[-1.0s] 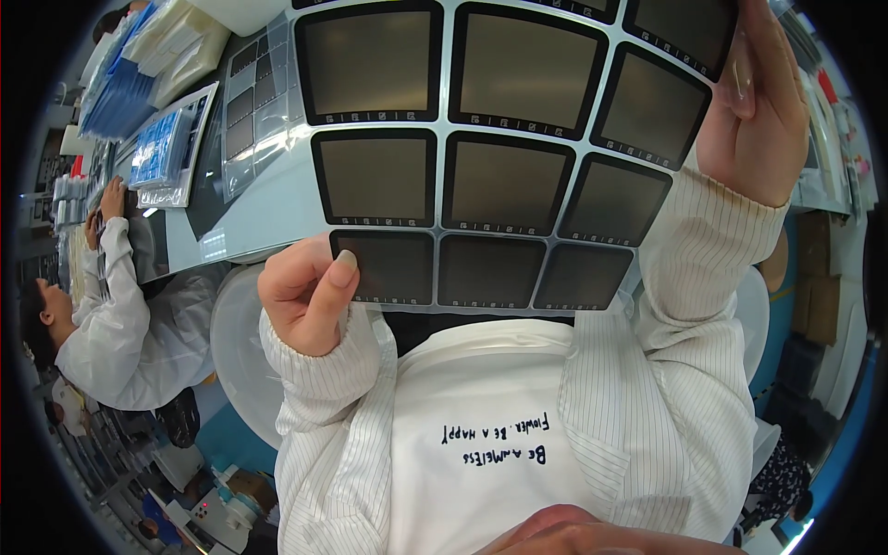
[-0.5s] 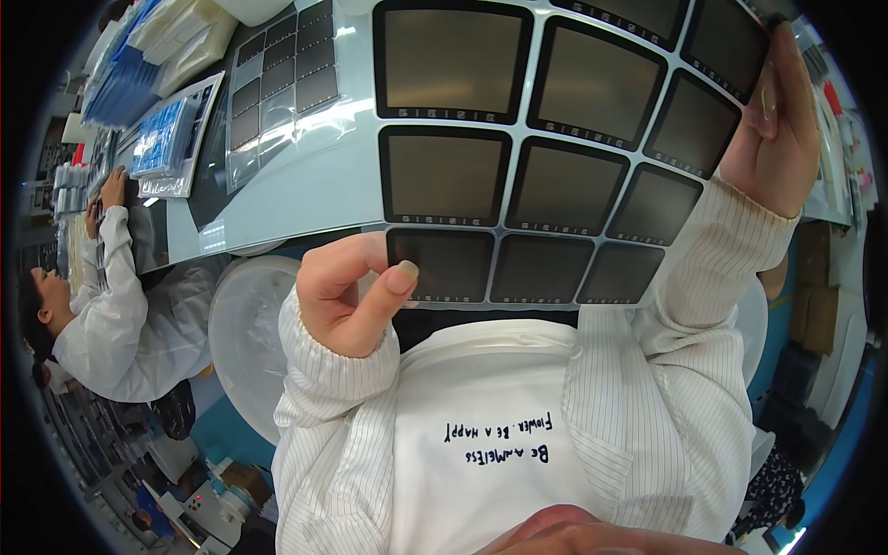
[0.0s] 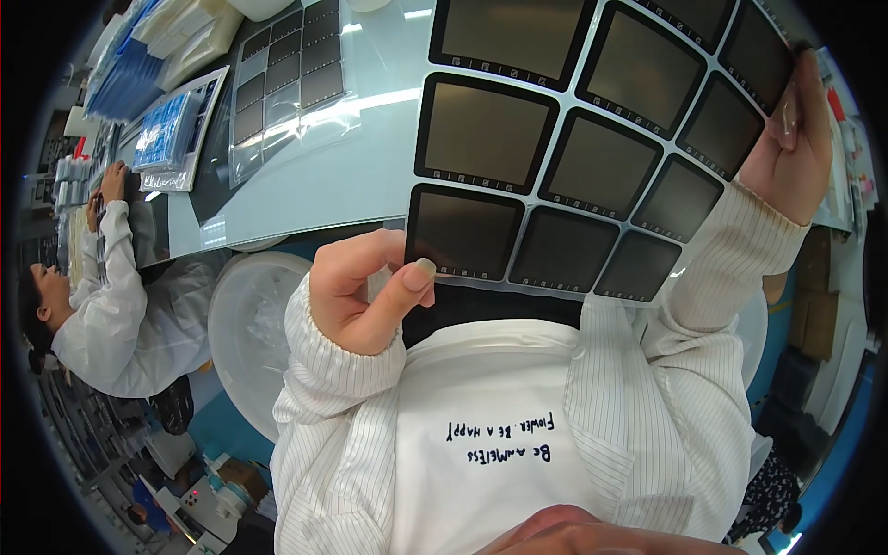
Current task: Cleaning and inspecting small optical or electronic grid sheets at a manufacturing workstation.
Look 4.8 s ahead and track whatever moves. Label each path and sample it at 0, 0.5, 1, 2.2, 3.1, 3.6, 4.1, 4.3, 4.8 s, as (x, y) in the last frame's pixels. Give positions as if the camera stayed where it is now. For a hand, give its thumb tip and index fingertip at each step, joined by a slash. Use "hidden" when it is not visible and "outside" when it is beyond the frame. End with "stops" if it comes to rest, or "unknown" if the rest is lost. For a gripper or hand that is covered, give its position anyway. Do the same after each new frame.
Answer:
clear sheet with full grid of dark panels: (644, 69) (658, 38) (643, 29) (518, 121) (493, 151) (493, 158) (494, 139) (487, 124) (485, 112)
small dark rectangular panel: (599, 164) (616, 129) (596, 100) (519, 189) (493, 224) (487, 232) (494, 201) (494, 179) (488, 171)
left hand: (427, 271)/(431, 274) (422, 248)/(414, 255) (387, 234)/(386, 235) (388, 209)/(407, 179) (366, 255)/(369, 187) (369, 262)/(370, 191) (400, 231)/(379, 166) (410, 225)/(376, 158) (473, 221)/(436, 197)

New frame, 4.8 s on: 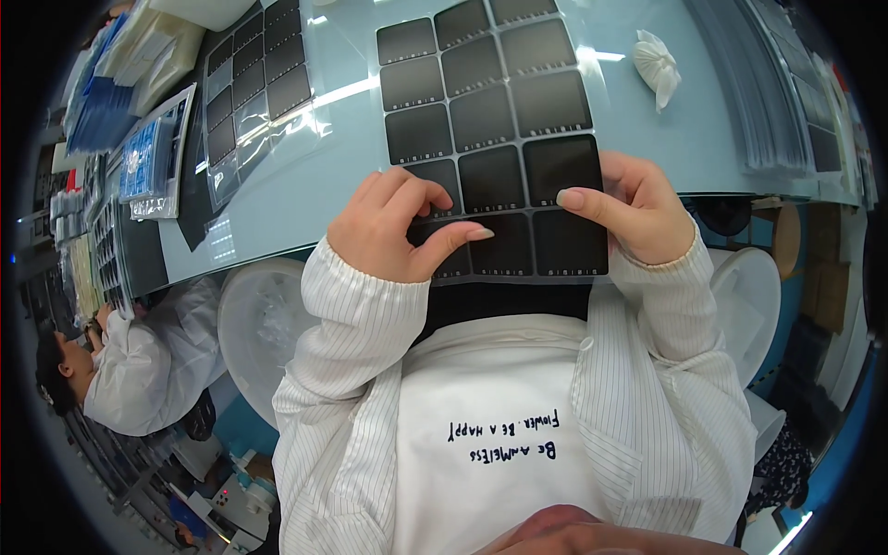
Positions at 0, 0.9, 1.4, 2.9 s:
clear sheet with full grid of dark panels: (483, 118) (466, 127) (468, 99) (474, 93)
small dark rectangular panel: (491, 179) (458, 167) (340, 214) hidden
left hand: (478, 235)/(434, 211) (458, 189)/(427, 206) (312, 222)/(331, 236) (222, 156)/(205, 155)
right hand: (562, 200)/(551, 187) (538, 199)/(527, 176) (558, 156)/(560, 123) (637, 166)/(633, 117)

